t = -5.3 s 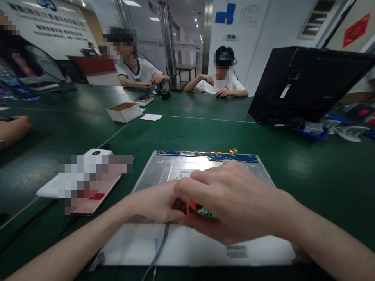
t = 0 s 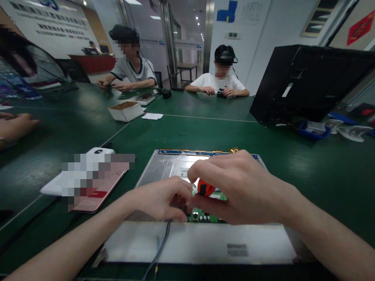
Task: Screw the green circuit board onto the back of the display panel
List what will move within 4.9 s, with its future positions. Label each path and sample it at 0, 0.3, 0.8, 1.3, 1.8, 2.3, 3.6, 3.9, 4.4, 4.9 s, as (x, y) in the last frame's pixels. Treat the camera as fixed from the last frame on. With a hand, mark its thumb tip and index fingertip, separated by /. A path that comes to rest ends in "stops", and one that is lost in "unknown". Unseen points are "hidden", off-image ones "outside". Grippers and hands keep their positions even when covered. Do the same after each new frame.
orange and black screwdriver: (203, 189) (235, 149) (251, 163) (255, 164) (258, 159) (255, 161) (252, 164) (252, 164) (254, 157) (271, 148)
left hand: (187, 222)/(186, 216) (187, 189)/(183, 193) (194, 173)/(193, 174) (197, 167)/(195, 171) (229, 179)/(231, 182) (232, 185)/(238, 192) (233, 191)/(236, 193) (229, 189)/(234, 192) stops
right hand: (194, 196)/(198, 189) (221, 161)/(237, 148) (248, 162)/(255, 163) (252, 162)/(257, 163) (255, 158)/(261, 160) (253, 159)/(259, 162) (251, 161)/(256, 164) (250, 162)/(256, 164) (255, 160)/(259, 159) (269, 149)/(281, 125)

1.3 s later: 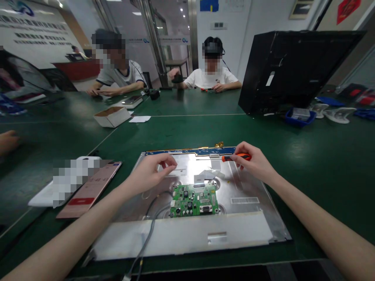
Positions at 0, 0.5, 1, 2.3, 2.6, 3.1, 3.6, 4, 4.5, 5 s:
orange and black screwdriver: (233, 158) (234, 153) (233, 155) (229, 158) (229, 158) (231, 151) (231, 143) (225, 162) (220, 164) (216, 163)
left hand: (176, 167)/(175, 170) (207, 175)/(209, 178) (212, 180)/(218, 186) (214, 186)/(217, 187) (211, 184)/(215, 186) (213, 186)/(214, 186) (212, 186)/(214, 186) (211, 185)/(214, 186) (211, 184)/(215, 187) (212, 185)/(211, 187)
right hand: (229, 156)/(235, 157) (230, 152)/(238, 154) (229, 154)/(237, 155) (227, 156)/(234, 158) (227, 156)/(234, 158) (230, 154)/(236, 152) (230, 145)/(238, 120) (224, 165)/(228, 141) (220, 167)/(221, 146) (212, 170)/(214, 145)

